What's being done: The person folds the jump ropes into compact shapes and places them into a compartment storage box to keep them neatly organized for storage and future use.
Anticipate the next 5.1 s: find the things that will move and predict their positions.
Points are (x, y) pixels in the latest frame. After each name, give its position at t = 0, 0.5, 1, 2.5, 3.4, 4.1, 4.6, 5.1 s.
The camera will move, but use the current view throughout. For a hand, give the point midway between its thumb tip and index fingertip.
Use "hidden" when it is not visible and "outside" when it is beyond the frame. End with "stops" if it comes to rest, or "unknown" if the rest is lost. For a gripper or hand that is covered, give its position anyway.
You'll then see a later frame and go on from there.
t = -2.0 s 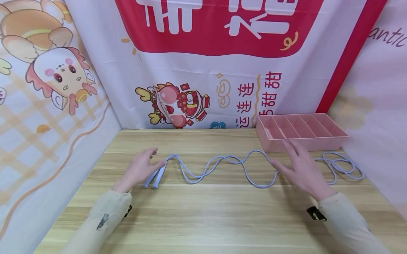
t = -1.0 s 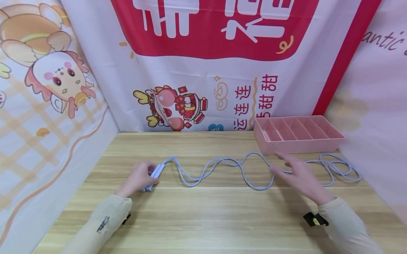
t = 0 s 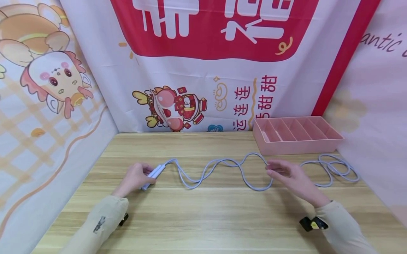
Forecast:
light blue jump rope: (219, 161) (220, 161) (220, 162) (223, 158) (224, 160) (222, 160) (222, 167) (210, 147)
left hand: (153, 176) (152, 177) (155, 172) (202, 158) (205, 164) (203, 164) (199, 179) (185, 159)
right hand: (263, 167) (263, 168) (263, 168) (225, 157) (226, 157) (236, 159) (241, 160) (245, 159)

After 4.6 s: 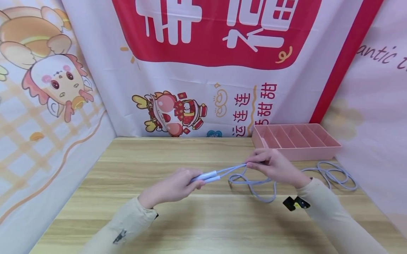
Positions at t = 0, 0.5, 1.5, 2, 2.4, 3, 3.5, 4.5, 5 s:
light blue jump rope: (223, 173) (211, 152) (215, 150) (221, 156) (222, 158) (221, 161) (218, 162) (210, 154) (209, 164)
left hand: (200, 184) (187, 165) (210, 160) (216, 162) (218, 166) (221, 169) (219, 168) (211, 161) (204, 173)
right hand: (243, 166) (247, 164) (232, 166) (229, 157) (226, 157) (223, 154) (221, 152) (212, 183) (225, 180)

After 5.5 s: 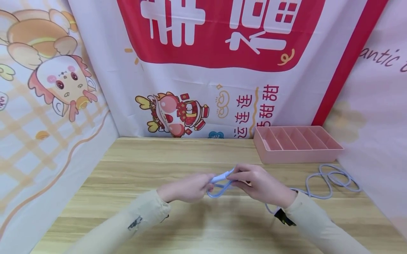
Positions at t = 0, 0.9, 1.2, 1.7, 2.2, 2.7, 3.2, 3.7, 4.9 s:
light blue jump rope: (220, 179) (219, 185) (224, 188) (225, 189) (227, 195) (230, 192) (221, 173) (214, 166) (222, 172)
left hand: (211, 186) (223, 183) (222, 194) (219, 195) (217, 199) (222, 196) (219, 181) (214, 169) (216, 177)
right hand: (227, 182) (222, 180) (221, 179) (222, 180) (225, 184) (231, 182) (232, 184) (220, 186) (227, 184)

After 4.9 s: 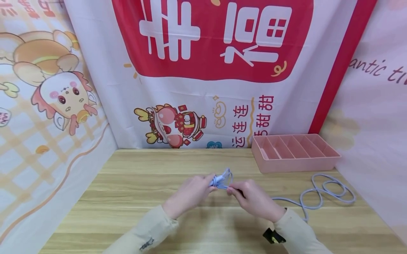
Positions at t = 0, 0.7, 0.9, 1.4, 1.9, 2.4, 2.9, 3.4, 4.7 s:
light blue jump rope: (219, 181) (222, 188) (223, 191) (225, 197) (224, 196) (224, 192) (223, 188) (215, 169) (219, 191)
left hand: (213, 186) (219, 192) (220, 195) (220, 201) (219, 201) (221, 194) (222, 189) (215, 168) (218, 191)
right hand: (224, 193) (223, 184) (223, 186) (223, 188) (221, 184) (226, 186) (228, 186) (218, 191) (224, 202)

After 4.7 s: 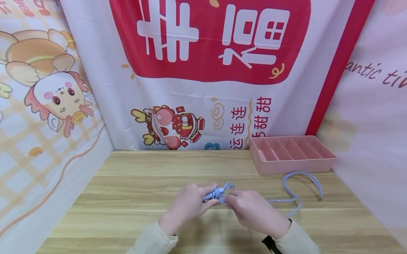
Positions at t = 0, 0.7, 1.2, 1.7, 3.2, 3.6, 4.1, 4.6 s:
light blue jump rope: (218, 193) (213, 200) (212, 206) (213, 208) (218, 202) (215, 189) (208, 179) (205, 181)
left hand: (216, 194) (218, 204) (215, 208) (214, 210) (220, 205) (217, 187) (212, 181) (209, 181)
right hand: (223, 204) (215, 202) (215, 205) (216, 202) (221, 193) (222, 196) (215, 193) (211, 199)

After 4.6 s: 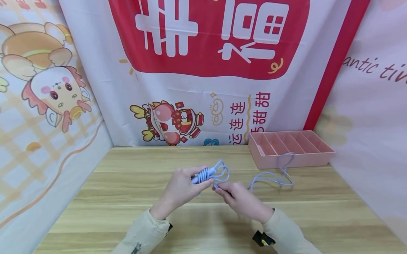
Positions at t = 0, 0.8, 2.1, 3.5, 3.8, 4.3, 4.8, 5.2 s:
light blue jump rope: (206, 175) (209, 182) (212, 185) (215, 196) (213, 196) (214, 199) (217, 200) (217, 201)
left hand: (209, 175) (212, 182) (212, 186) (215, 196) (217, 198) (214, 199) (218, 202) (220, 202)
right hand: (212, 193) (219, 195) (218, 197) (218, 202) (216, 200) (221, 199) (222, 187) (223, 184)

